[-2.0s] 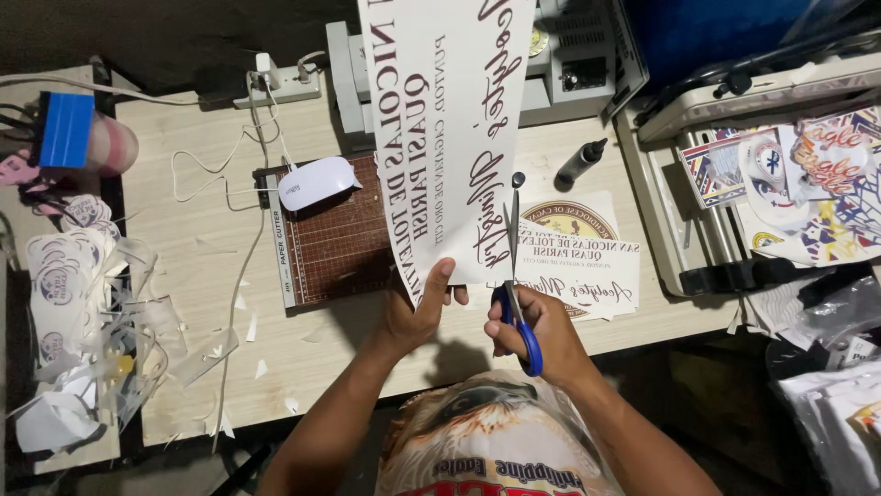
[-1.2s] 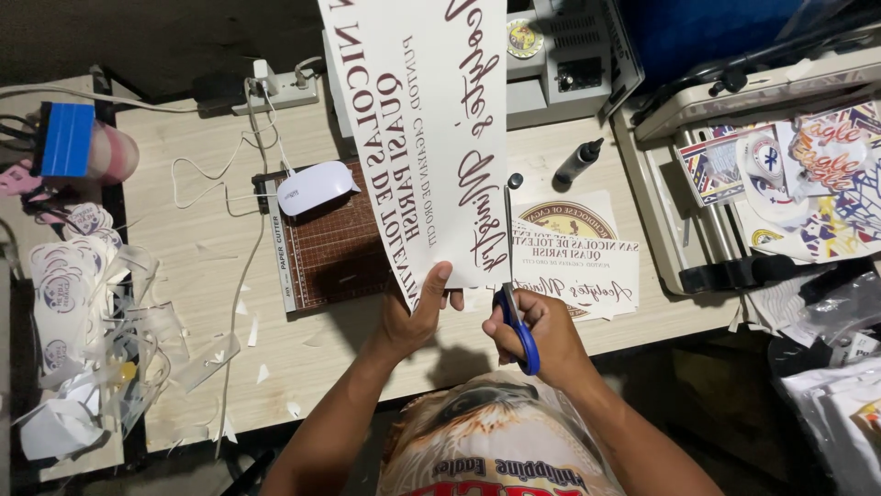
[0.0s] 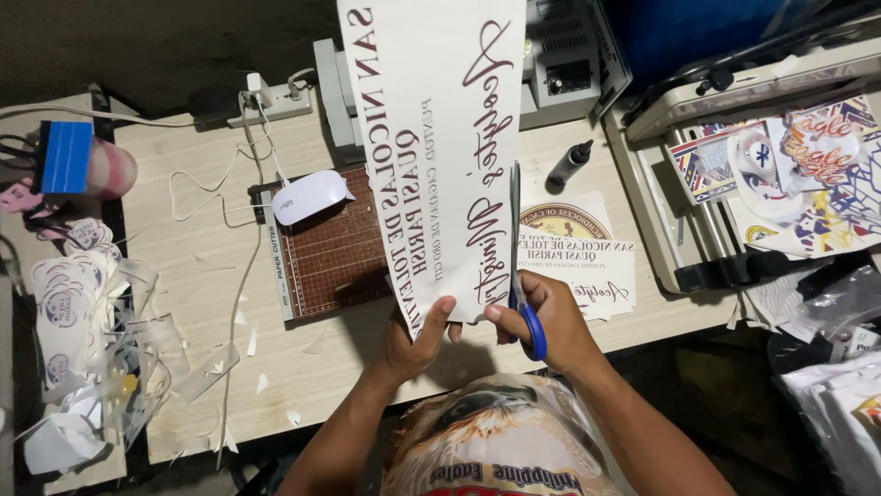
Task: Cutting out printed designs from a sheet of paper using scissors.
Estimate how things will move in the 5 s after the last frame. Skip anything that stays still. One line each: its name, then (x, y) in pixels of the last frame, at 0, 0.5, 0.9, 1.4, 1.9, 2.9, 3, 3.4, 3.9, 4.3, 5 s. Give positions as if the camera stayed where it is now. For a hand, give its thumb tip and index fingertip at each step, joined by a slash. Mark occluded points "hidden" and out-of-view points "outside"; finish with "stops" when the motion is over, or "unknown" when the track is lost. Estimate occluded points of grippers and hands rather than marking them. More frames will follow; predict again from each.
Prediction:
blue-handled scissors: (515, 270) (519, 268) (517, 263) (528, 256) (525, 246) (545, 212) (546, 208) (547, 205) (553, 202) (640, 200) (492, 302)
white Acolyte's Ministry printed sheet: (440, 160) (443, 173) (442, 171) (453, 191) (454, 190) (480, 217) (479, 221) (480, 225) (471, 232) (495, 289) (401, 354)
left hand: (451, 300)/(462, 295) (453, 306)/(463, 297) (451, 304)/(464, 300) (458, 316)/(467, 312) (459, 313)/(467, 309) (467, 327)/(472, 318) (465, 329)/(472, 322) (468, 329)/(476, 324) (454, 334)/(464, 331) (432, 346)/(434, 339) (337, 363)/(341, 356)
right hand: (489, 308)/(491, 302) (489, 304)/(486, 289) (488, 300)/(487, 294) (495, 288)/(491, 272) (492, 279)/(492, 274) (507, 249)/(503, 238) (510, 246)/(504, 228) (509, 242)/(504, 233) (516, 249)/(518, 234) (587, 240)/(599, 223) (479, 341)/(489, 334)

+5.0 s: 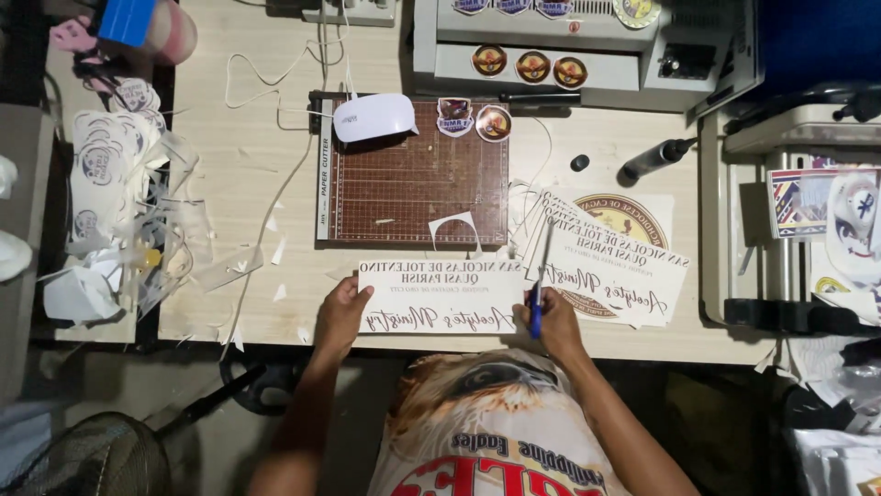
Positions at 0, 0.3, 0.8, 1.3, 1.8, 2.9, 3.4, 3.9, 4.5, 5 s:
blue-handled scissors: (540, 273) (528, 267) (562, 274) (552, 245) (555, 196) (646, 278) (673, 290) (696, 262) (718, 210) (741, 176)
white Acolyte's Ministry printed sheet: (442, 296) (435, 291) (450, 293) (443, 263) (436, 203) stops
white Acolyte's Ministry printed sheet: (607, 265) (607, 265) (607, 265) (607, 265) (607, 265) (638, 258) (640, 252) (601, 240) (623, 198) (611, 203)
left hand: (370, 286)/(374, 281) (369, 283)/(370, 278) (376, 282)/(379, 280) (369, 247)/(370, 243) (372, 192)/(353, 168) (592, 229)/(589, 201) (606, 216)/(604, 214) (521, 226)/(519, 221) (530, 281)/(540, 236) (543, 268)/(561, 255)
right hand: (515, 307)/(526, 303) (508, 299)/(518, 301) (531, 307)/(542, 301) (524, 275)/(534, 274) (529, 222)/(543, 226) (611, 291)/(619, 297) (633, 298)/(637, 300) (647, 265)/(641, 269) (661, 225)/(657, 221) (674, 204)/(679, 203)

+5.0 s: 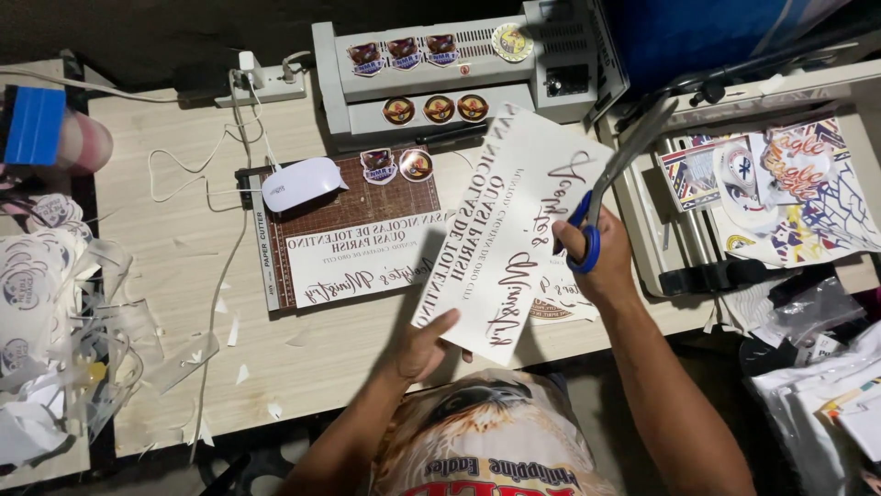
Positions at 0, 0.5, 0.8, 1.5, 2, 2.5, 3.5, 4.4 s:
blue-handled scissors: (602, 189) (530, 234) (490, 292) (491, 291) (491, 287) (492, 285) (500, 279) (513, 265)
white Acolyte's Ministry printed sheet: (511, 233) (430, 145) (397, 111) (414, 113) (412, 110) (411, 110) (428, 123) (444, 136)
left hand: (459, 312)/(476, 293) (421, 261)/(438, 270) (407, 234)/(422, 229) (420, 239)/(439, 242) (418, 237)/(437, 238) (419, 233)/(441, 244) (434, 252)/(446, 259) (445, 270)/(454, 277)
right hand: (558, 224)/(562, 222) (504, 272)/(507, 263) (474, 338)/(477, 323) (470, 331)/(475, 320) (471, 326)/(479, 326) (473, 322)/(480, 328) (477, 315)/(485, 321) (483, 300)/(486, 303)

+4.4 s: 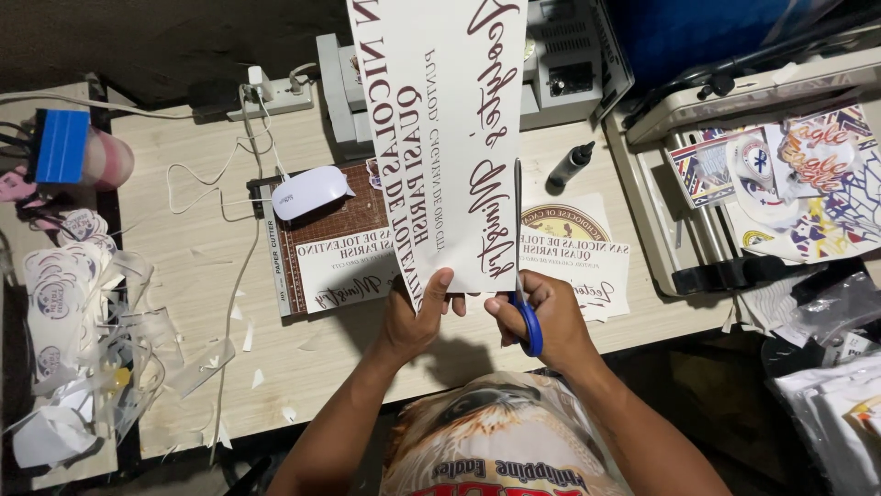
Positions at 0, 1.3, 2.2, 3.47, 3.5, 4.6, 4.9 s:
blue-handled scissors: (519, 266) (534, 247) (540, 238) (571, 207) (571, 207) (576, 244) (483, 244)
white Acolyte's Ministry printed sheet: (445, 141) (464, 155) (468, 160) (506, 210) (506, 210) (458, 276) (390, 269)
left hand: (449, 272)/(460, 279) (457, 290)/(470, 291) (457, 295)/(469, 294) (468, 322)/(472, 332) (468, 322)/(472, 333) (383, 291)/(383, 286) (318, 278)/(306, 269)
right hand: (489, 301)/(493, 304) (499, 285)/(498, 272) (501, 273)/(500, 266) (526, 240)/(520, 221) (527, 240)/(521, 220) (549, 273)/(557, 262) (462, 273)/(471, 268)

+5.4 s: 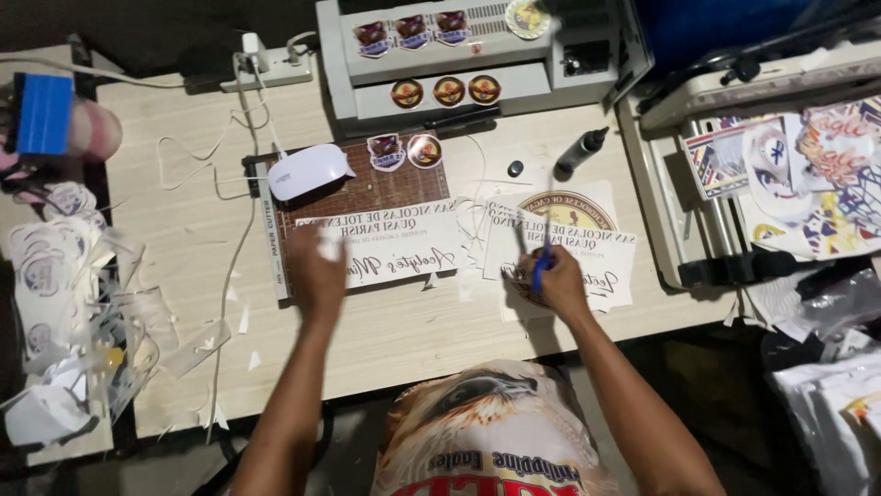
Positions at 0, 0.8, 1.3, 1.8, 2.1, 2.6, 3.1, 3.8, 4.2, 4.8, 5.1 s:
blue-handled scissors: (546, 240) (590, 272) (607, 264) (581, 211) (576, 179) (636, 131) (538, 219) (496, 271) (500, 269) stops
white Lector's Ministry printed sheet: (562, 256) (576, 255) (541, 249) (511, 220) (491, 224) (511, 216) (425, 104) (406, 74) (414, 74) stops
left hand: (345, 242)/(324, 226) (517, 233)/(510, 208) (466, 239)/(468, 239) (429, 291)/(422, 276) (460, 312)/(461, 273) (462, 302)/(474, 303) (431, 233)/(457, 237) (431, 211)/(434, 193) (436, 206)/(459, 203) (442, 206)/(465, 202) (445, 207)/(464, 207)
right hand: (520, 258)/(533, 262) (561, 292)/(568, 298) (574, 281)/(576, 286) (540, 234)/(536, 230) (533, 216)/(530, 203) (584, 161)/(586, 146) (509, 262)/(517, 250) (474, 312)/(478, 300) (477, 310)/(481, 299) (480, 303)/(487, 306) (482, 301)/(486, 307)

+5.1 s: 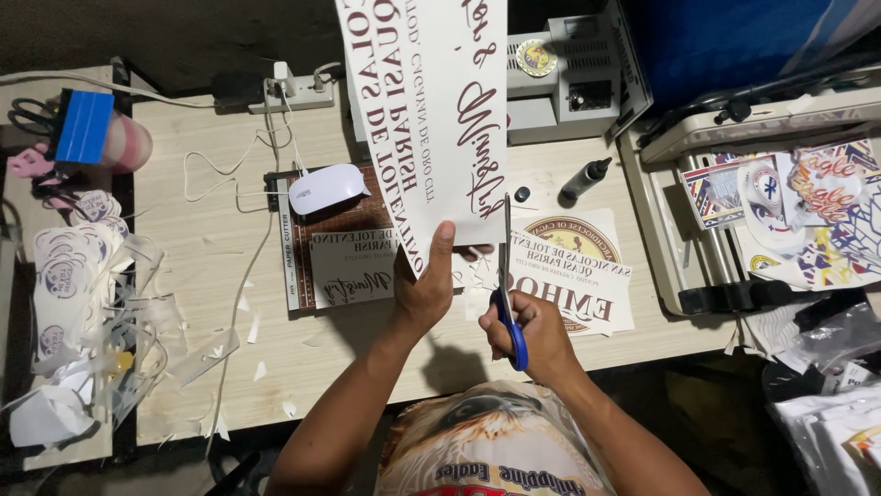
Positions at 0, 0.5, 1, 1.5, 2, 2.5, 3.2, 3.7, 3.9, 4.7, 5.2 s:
blue-handled scissors: (505, 284) (513, 278) (514, 274) (522, 268) (524, 264) (537, 255) (542, 246) (543, 247) (541, 245) (545, 243) (556, 235)
white Lector's Ministry printed sheet: (432, 102) (455, 115) (453, 115) (461, 131) (462, 134) (475, 142) (478, 149) (485, 158) (483, 159) (482, 158) (495, 175)
left hand: (451, 225)/(469, 227) (463, 245)/(472, 259) (463, 247)/(472, 257) (466, 262)/(474, 271) (466, 266)/(472, 279) (474, 279)/(482, 287) (471, 284)/(485, 290) (471, 290)/(486, 295) (469, 294)/(484, 300) (472, 295)/(483, 304) (476, 306)/(486, 312)
right hand: (483, 319)/(487, 326) (485, 315)/(493, 312) (488, 308)/(495, 314) (490, 303)/(496, 297) (492, 296)/(496, 301) (497, 287)/(500, 277) (505, 280)/(505, 267) (505, 284)/(501, 265) (503, 279)/(500, 262) (506, 273)/(503, 262) (515, 267)/(515, 250)

